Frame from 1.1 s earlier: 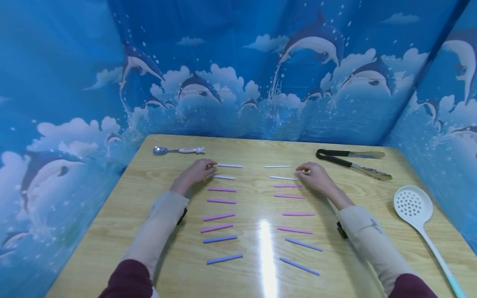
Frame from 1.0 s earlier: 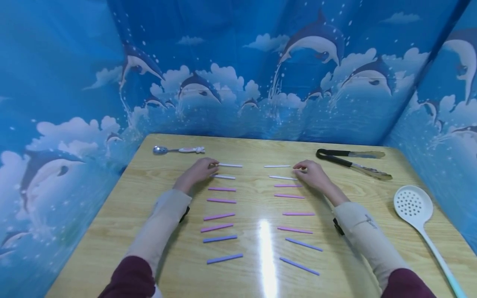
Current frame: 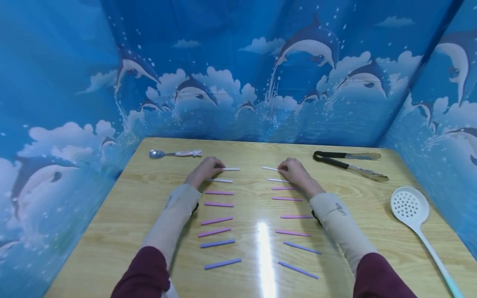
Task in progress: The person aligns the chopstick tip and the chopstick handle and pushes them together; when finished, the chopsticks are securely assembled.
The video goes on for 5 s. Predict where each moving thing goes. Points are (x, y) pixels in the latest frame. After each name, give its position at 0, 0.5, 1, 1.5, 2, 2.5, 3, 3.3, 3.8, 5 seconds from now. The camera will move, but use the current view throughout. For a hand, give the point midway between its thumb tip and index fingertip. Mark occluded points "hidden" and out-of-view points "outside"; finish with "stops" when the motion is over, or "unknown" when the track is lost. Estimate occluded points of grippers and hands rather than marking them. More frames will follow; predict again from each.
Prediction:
white chopstick handle: (228, 169) (227, 169) (233, 169) (236, 171) (238, 170) (238, 170) (239, 171) (239, 170) (240, 170) (239, 164)
white chopstick tip: (274, 169) (275, 170) (268, 170) (260, 171) (261, 171) (261, 172) (260, 172) (261, 171) (262, 171) (262, 167)
left hand: (223, 170) (223, 170) (228, 171) (233, 171) (232, 171) (230, 171) (232, 171) (234, 171) (235, 170) (235, 165)
right hand: (278, 171) (280, 172) (275, 173) (266, 175) (266, 175) (266, 175) (264, 174) (264, 172) (264, 173) (267, 168)

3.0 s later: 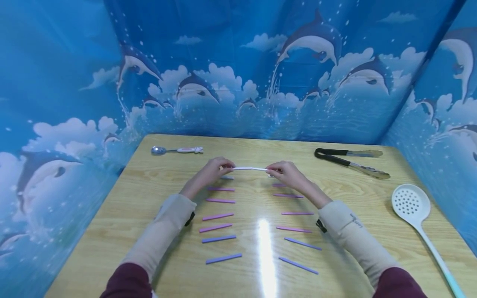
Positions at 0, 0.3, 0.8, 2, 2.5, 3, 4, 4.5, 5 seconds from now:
white chopstick tip: (271, 176) (271, 176) (271, 176) (271, 176) (271, 176) (271, 176) (271, 176) (271, 176) (283, 175)
left hand: (233, 168) (235, 168) (236, 167) (236, 162) (233, 165) (234, 169) (230, 166) (222, 170) (222, 177)
right hand: (265, 171) (266, 169) (266, 170) (269, 165) (268, 167) (268, 171) (275, 167) (283, 176) (283, 178)

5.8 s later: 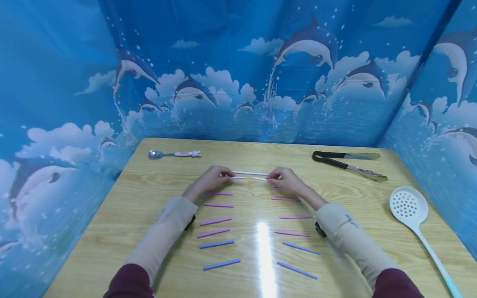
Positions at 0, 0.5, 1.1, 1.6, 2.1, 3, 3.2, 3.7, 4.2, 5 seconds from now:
right hand: (268, 180) (263, 180) (259, 180) (258, 178) (258, 177) (264, 175) (266, 176) stops

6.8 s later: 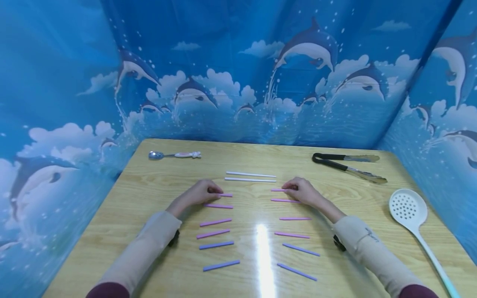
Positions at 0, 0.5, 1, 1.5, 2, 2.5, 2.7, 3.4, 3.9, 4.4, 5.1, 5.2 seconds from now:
pink chopstick handle: (220, 195) (223, 194) (233, 191) (237, 190) (237, 190) (239, 189) (239, 188) (240, 188) (238, 189) (240, 185) stops
pink chopstick tip: (283, 190) (281, 188) (268, 190) (261, 191) (260, 190) (259, 190) (259, 189) (259, 188) (257, 188) (258, 186) (262, 185) (262, 185)
left hand: (220, 195) (223, 194) (233, 191) (236, 191) (237, 190) (239, 190) (240, 190) (240, 188) (238, 189) (239, 186) stops
right hand: (283, 190) (281, 189) (267, 191) (262, 192) (261, 192) (259, 191) (260, 191) (260, 190) (258, 191) (259, 188) (266, 187) (267, 187)

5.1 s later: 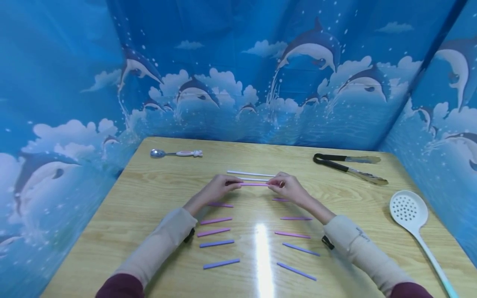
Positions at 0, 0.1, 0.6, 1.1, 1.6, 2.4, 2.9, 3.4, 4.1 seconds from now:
pink chopstick handle: (219, 205) (219, 205) (219, 205) (219, 205) (219, 205) (219, 205) (219, 205) (221, 205) (229, 200)
left hand: (241, 184) (238, 184) (232, 185) (232, 185) (232, 186) (225, 188) (222, 200) (221, 206) (229, 200)
right hand: (267, 187) (268, 187) (267, 187) (265, 189) (266, 189) (282, 189) (283, 200) (284, 201) (275, 198)

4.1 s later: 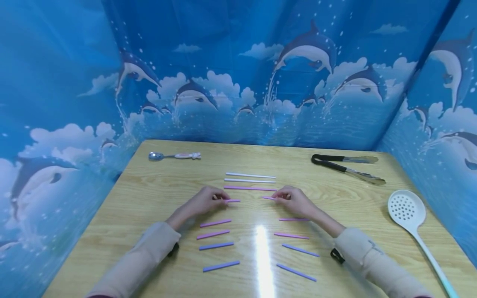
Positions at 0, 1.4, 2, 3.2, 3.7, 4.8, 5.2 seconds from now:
pink chopstick handle: (227, 201) (238, 197) (239, 198) (238, 196) stops
pink chopstick tip: (275, 199) (260, 197) stops
left hand: (228, 202) (238, 198) (238, 199) (236, 196) (230, 194) stops
right hand: (274, 199) (260, 200) (260, 200) (267, 198) stops

